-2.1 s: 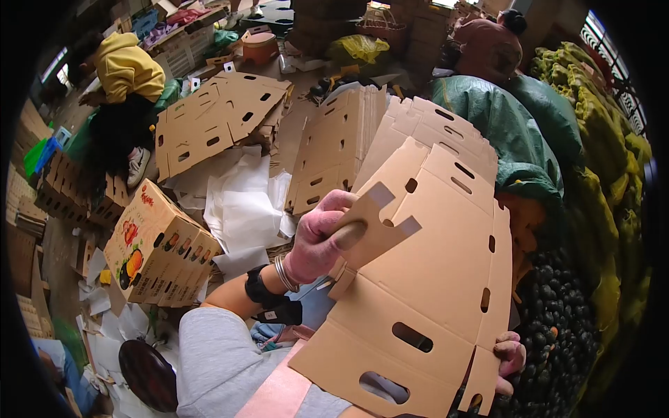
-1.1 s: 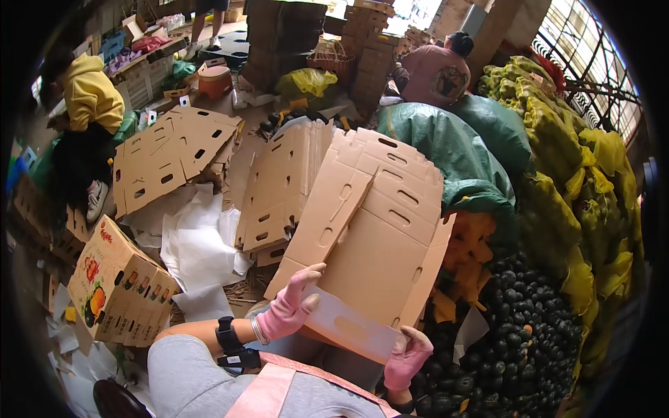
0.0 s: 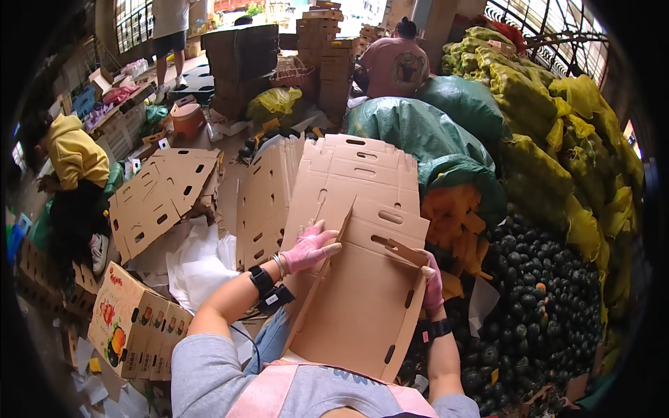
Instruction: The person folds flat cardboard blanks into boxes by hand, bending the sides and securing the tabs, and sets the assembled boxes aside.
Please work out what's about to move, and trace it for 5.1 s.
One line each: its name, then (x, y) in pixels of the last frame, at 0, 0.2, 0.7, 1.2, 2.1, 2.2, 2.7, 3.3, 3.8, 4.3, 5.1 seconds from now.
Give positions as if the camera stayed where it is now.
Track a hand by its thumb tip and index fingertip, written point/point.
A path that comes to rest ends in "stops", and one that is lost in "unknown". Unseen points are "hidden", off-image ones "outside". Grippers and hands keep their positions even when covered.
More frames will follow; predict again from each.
cardboard box blank folded into a tray: (358, 298) (355, 299) (349, 303) (337, 324) (197, 253) (195, 259) (208, 261) stops
cardboard box blank folded into a tray: (350, 180) (350, 180) (350, 180) (350, 180) (350, 180) (350, 180) (344, 239) (335, 277) (296, 291) (340, 259) (343, 298)
left hand: (335, 241)/(335, 228) (344, 230)/(353, 222) (334, 247)/(342, 233) (338, 255)/(352, 244) (213, 309)/(208, 309) (220, 305)/(215, 309) (284, 250)/(286, 240) (277, 286)/(277, 264) (255, 381)/(313, 333) (324, 328)/(325, 304) (297, 380)/(298, 376)
right hand: (428, 267)/(413, 252) (430, 262)/(416, 258) (424, 262)/(415, 251) (402, 271)/(406, 258) (422, 276)/(424, 270) (421, 281)/(426, 273) (420, 275)/(423, 272) (437, 316)/(437, 304) (409, 387)/(392, 343) (379, 319)/(386, 309) (351, 377)/(358, 371)

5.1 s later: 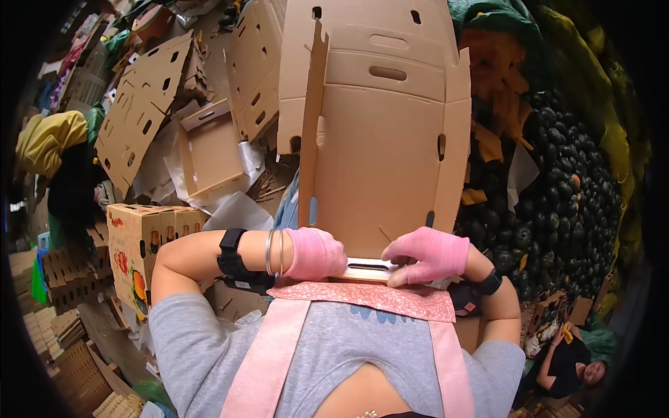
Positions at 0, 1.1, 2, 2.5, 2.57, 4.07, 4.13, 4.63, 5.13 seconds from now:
cardboard box blank folded into a tray: (378, 162) (375, 165) (376, 177) (380, 190) (378, 188) (223, 135) stops
stack of flat cardboard blanks: (355, 26) (355, 26) (355, 26) (355, 26) (355, 26) (378, 57) (379, 60) (373, 56) (366, 57)
left hand: (326, 274)/(326, 267) (314, 108)/(325, 65) (351, 84)/(350, 61) (362, 129)/(376, 98) (360, 128)/(378, 99) (163, 160)/(159, 167) (163, 164)/(160, 169) (175, 168)/(173, 171) (158, 177)/(159, 182)
right hand: (390, 266)/(398, 255) (477, 196)/(482, 196) (462, 124)/(464, 104) (461, 152)/(449, 114) (442, 158)/(442, 110) (467, 112)/(456, 115) (469, 111)/(459, 116) (451, 107)/(447, 115) (458, 110)/(450, 113)

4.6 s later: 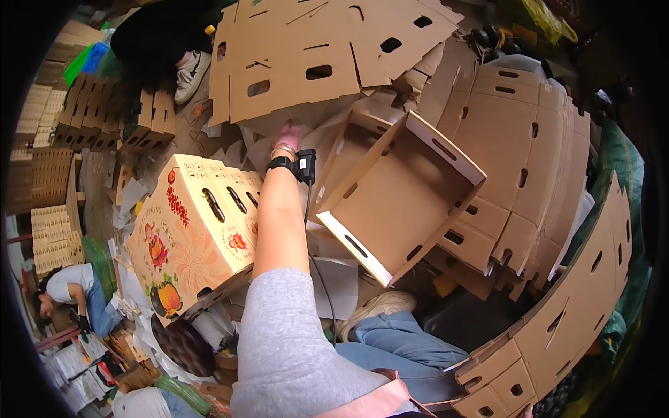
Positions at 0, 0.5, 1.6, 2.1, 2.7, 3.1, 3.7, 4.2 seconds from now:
white paper with orange sticker: hidden (257, 129) outside outside outside outside outside outside
left hand: (298, 126)/(291, 123) (275, 131)/(270, 133) unknown
right hand: (533, 396)/(528, 384) (531, 402)/(530, 386) outside outside outside outside outside outside

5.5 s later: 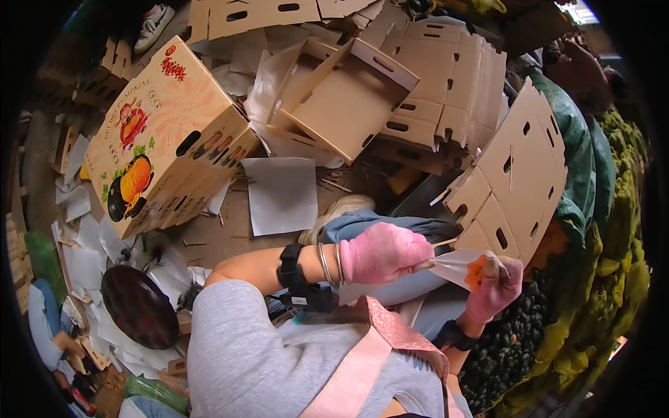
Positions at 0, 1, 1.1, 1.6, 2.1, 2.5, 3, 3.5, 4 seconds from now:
stack of flat cardboard blanks: (517, 172) (517, 172) (517, 172) (512, 187) (515, 182) (515, 178) (508, 191) (510, 183) (495, 208)
white paper with orange sticker: (455, 269) (389, 192) (380, 182) (479, 173) (500, 143) (498, 142) hidden hidden hidden
left hand: (422, 264)/(426, 258) (386, 190)/(387, 196) (381, 183)/(384, 186) (467, 179)/(468, 185) (483, 161)/(487, 166) (481, 157)/(485, 163) (474, 166)/(478, 175) (494, 168)/(484, 147) (477, 212)/(501, 187)
right hand: (489, 259)/(492, 265) (475, 263)/(492, 261) (508, 276)/(523, 276) (505, 284)/(528, 282) (503, 276)/(519, 279) (504, 274)/(518, 277) (501, 285)/(520, 288) (514, 272)/(514, 263) (491, 295)/(509, 290)

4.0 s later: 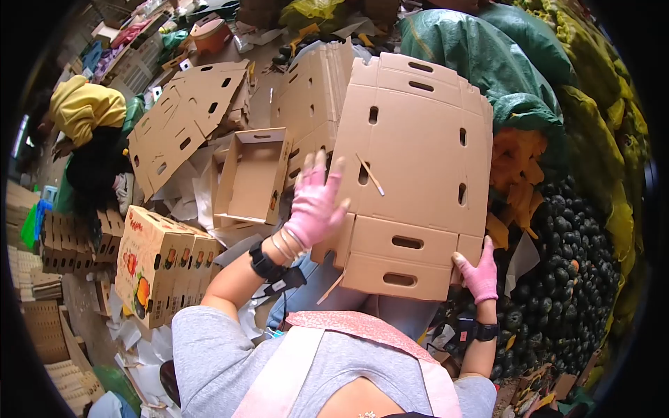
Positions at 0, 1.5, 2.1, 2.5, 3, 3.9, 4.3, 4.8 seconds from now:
left hand: (345, 200)/(345, 163) (316, 236)/(327, 190) (317, 227)/(314, 184) (318, 225)/(316, 187) (317, 230)/(318, 189) (338, 230)/(336, 206) (321, 239)/(339, 247) (280, 268)/(282, 241)
right hand: (457, 256)/(486, 236) (457, 270)/(480, 256) (342, 276)/(345, 244) (330, 236)/(345, 227) (296, 307)/(290, 299) (370, 272)/(373, 265) (371, 272)/(377, 271) (352, 268)/(353, 268)

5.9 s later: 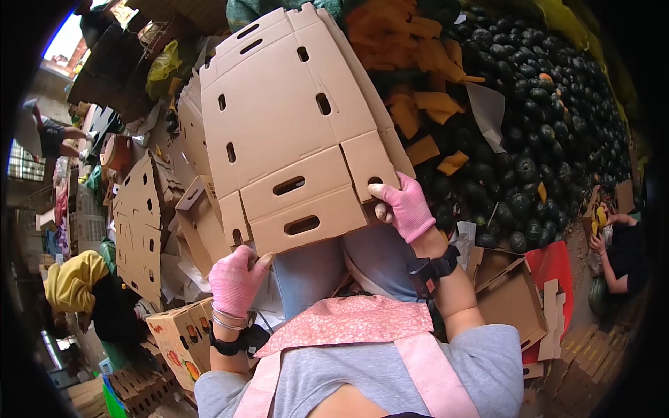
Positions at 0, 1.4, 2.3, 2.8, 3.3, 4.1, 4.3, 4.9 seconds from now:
stack of flat cardboard blanks: (280, 131) (277, 138) (283, 146) (272, 146) (304, 115) (310, 113) (304, 120) (273, 137)
bunch of cardboard offcut strips: hidden hidden hidden hidden (240, 221) (264, 221) (256, 224) (257, 243)
left hand: (275, 263)/(262, 254) (334, 236)/(335, 219) (317, 215)/(291, 166) (302, 226)/(308, 194) (224, 229)/(216, 218) (281, 256)/(267, 246) (273, 257)/(250, 247) (249, 264)/(245, 259)
right hand: (373, 184)/(374, 180) (399, 186)/(402, 176) (394, 161)/(401, 149) (370, 148)/(353, 113) (406, 112)/(420, 104) (396, 175)/(408, 166) (393, 174)/(415, 154) (307, 246)/(284, 233)

